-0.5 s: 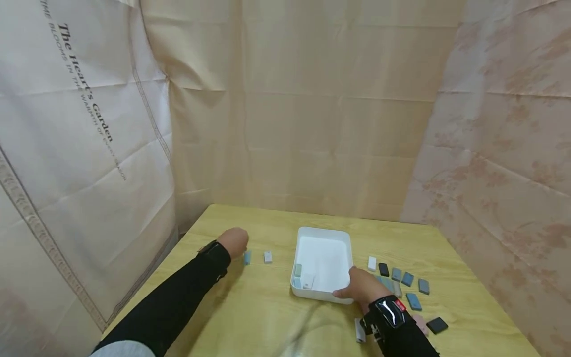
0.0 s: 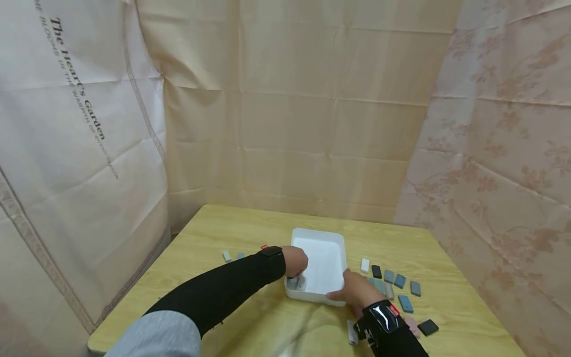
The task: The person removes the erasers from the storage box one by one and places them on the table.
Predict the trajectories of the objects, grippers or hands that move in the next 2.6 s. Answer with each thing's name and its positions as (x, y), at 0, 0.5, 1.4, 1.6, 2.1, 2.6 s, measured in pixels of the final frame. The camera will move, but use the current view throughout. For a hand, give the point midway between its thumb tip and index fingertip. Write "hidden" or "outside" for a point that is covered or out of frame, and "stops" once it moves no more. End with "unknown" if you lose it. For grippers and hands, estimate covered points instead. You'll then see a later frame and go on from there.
left hand: (295, 272) (264, 255) (310, 287) (302, 270) (248, 280) (304, 288)

